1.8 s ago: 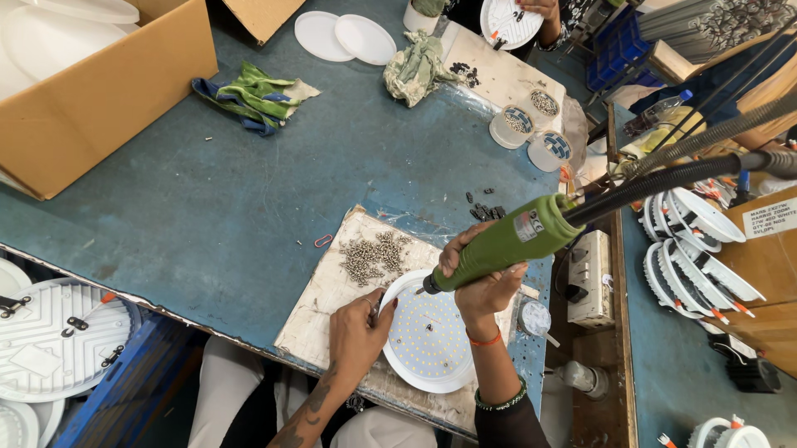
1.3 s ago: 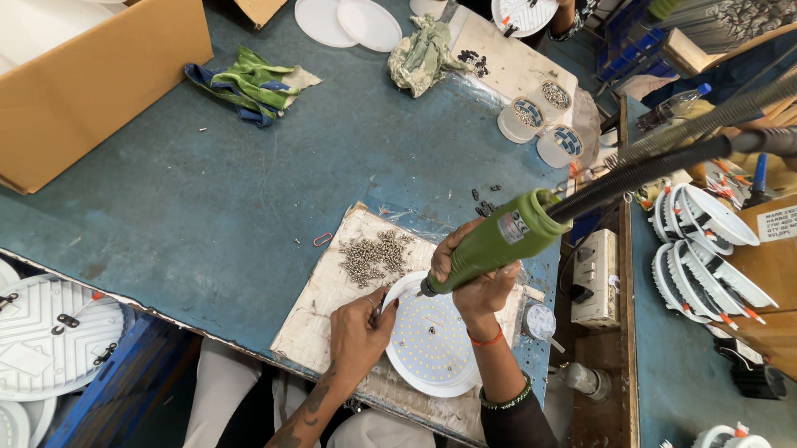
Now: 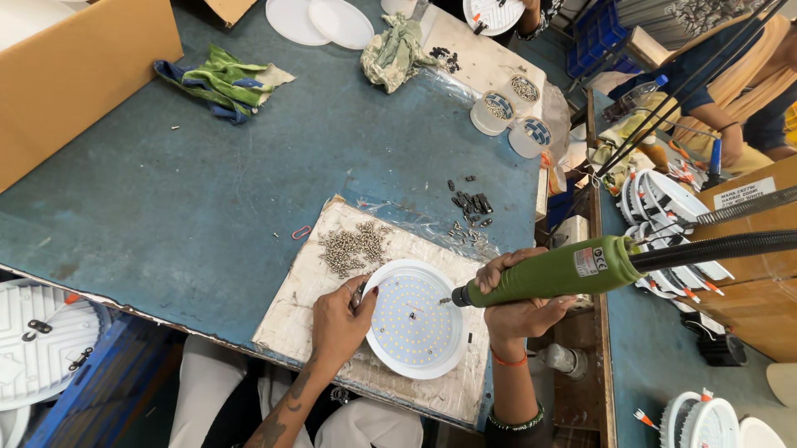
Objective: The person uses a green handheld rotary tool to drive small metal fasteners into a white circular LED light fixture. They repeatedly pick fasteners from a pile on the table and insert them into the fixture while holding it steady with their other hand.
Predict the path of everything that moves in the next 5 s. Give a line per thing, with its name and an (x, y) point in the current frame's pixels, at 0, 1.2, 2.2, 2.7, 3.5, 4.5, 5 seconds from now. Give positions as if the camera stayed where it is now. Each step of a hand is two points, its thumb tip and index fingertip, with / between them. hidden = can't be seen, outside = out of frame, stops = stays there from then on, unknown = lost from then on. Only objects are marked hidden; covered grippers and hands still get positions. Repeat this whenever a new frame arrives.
green electric screwdriver: (550, 274) (569, 275) (551, 337) (560, 372) (523, 330) (490, 327) (692, 367)
white round LED fixture: (715, 426) (715, 426) (715, 426) (715, 426) (715, 426) (715, 426) (733, 431)
right hand: (581, 304)/(519, 264) (596, 303)/(531, 269) (567, 373)/(500, 321) (579, 410)/(508, 347) (545, 375)/(470, 311) (517, 362)/(445, 306) (710, 436)/(642, 342)

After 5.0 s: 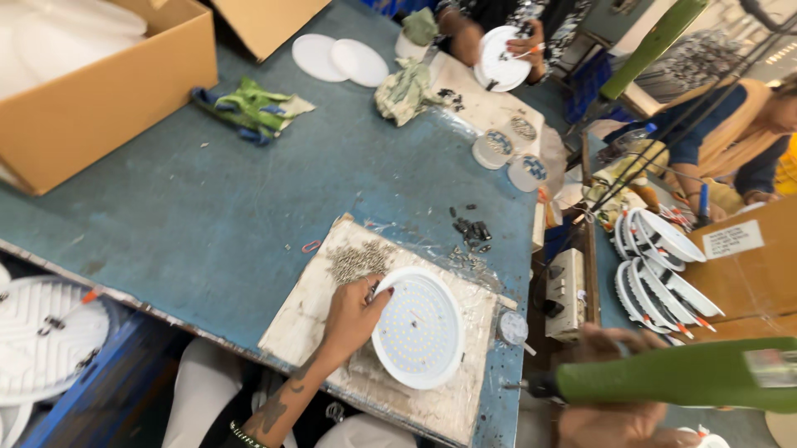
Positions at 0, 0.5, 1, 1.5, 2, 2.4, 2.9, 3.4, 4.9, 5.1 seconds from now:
green electric screwdriver: (673, 377) (674, 310) stops
white round LED fixture: (416, 326) (409, 195) (450, 143) stops
white round LED fixture: (698, 430) outside outside (661, 433) (424, 345) (420, 334) stops
left hand: (386, 289)/(386, 278) (379, 196)/(379, 191) (397, 209)/(392, 192) (375, 237)/(381, 233) (393, 309)/(388, 303) (386, 300)/(381, 291) (394, 297)/(394, 285) stops

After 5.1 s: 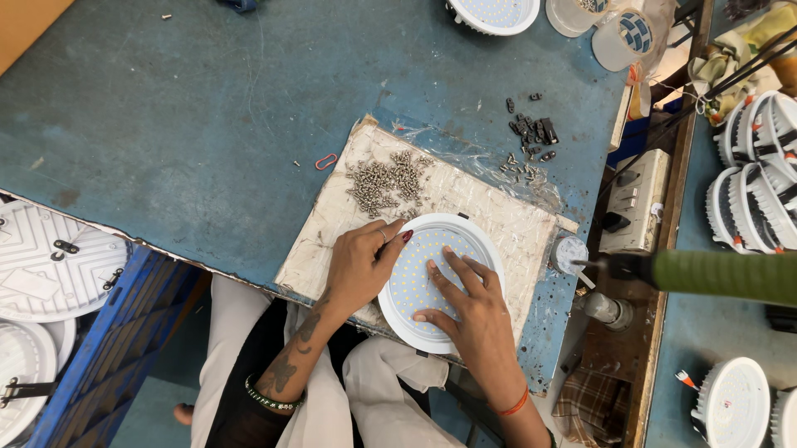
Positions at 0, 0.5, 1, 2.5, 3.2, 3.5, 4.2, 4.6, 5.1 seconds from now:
green electric screwdriver: (722, 273) (722, 273) (722, 273) (722, 273) (722, 273) outside outside outside outside
white round LED fixture: (440, 283) (440, 283) (437, 283) (445, 274) (445, 279) (437, 308) (437, 308) (437, 308) (429, 304)
small metal screw: hidden hidden hidden hidden hidden hidden (414, 221) (456, 285) (459, 319)
left hand: (401, 239)/(403, 219) (400, 239)/(402, 219) (404, 239)/(403, 219) (423, 262)/(405, 235) (412, 251)/(397, 222) (381, 211)/(380, 199) (415, 229)/(415, 212) (439, 292)/(448, 261) (446, 299)/(453, 252)
right hand: (416, 321)/(430, 264) (413, 317)/(431, 265) (413, 320)/(430, 267) (481, 302)/(477, 278) (537, 303)/(535, 294) outside/(792, 348) outside/(791, 310) outside/(722, 319) outside/(686, 303)

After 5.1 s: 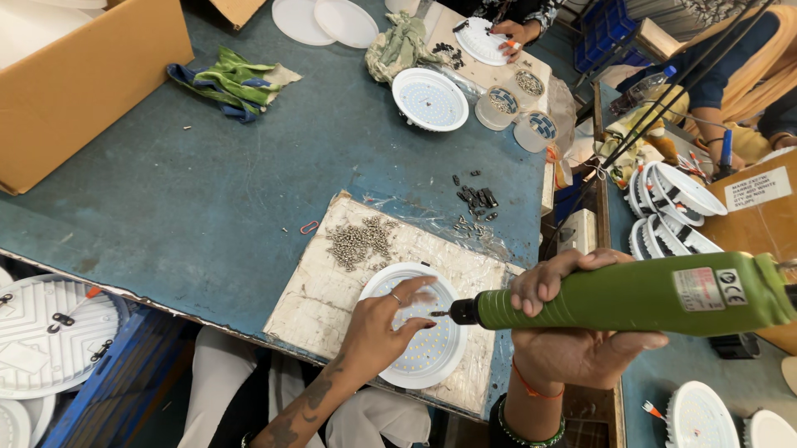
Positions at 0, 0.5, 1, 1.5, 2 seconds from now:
green electric screwdriver: (625, 299) (566, 283) (555, 274) (545, 278) (611, 297)
small metal screw: (433, 314) (445, 297) (445, 294) (442, 298) hidden
left hand: (427, 322)/(428, 282) (426, 350)/(428, 315) (426, 350)/(427, 315) (425, 351)/(425, 315) (368, 274)/(379, 257)
right hand: (674, 343)/(582, 275) (582, 317)/(544, 258) (574, 305)/(533, 253) (564, 306)/(525, 255) (641, 331)/(580, 275)

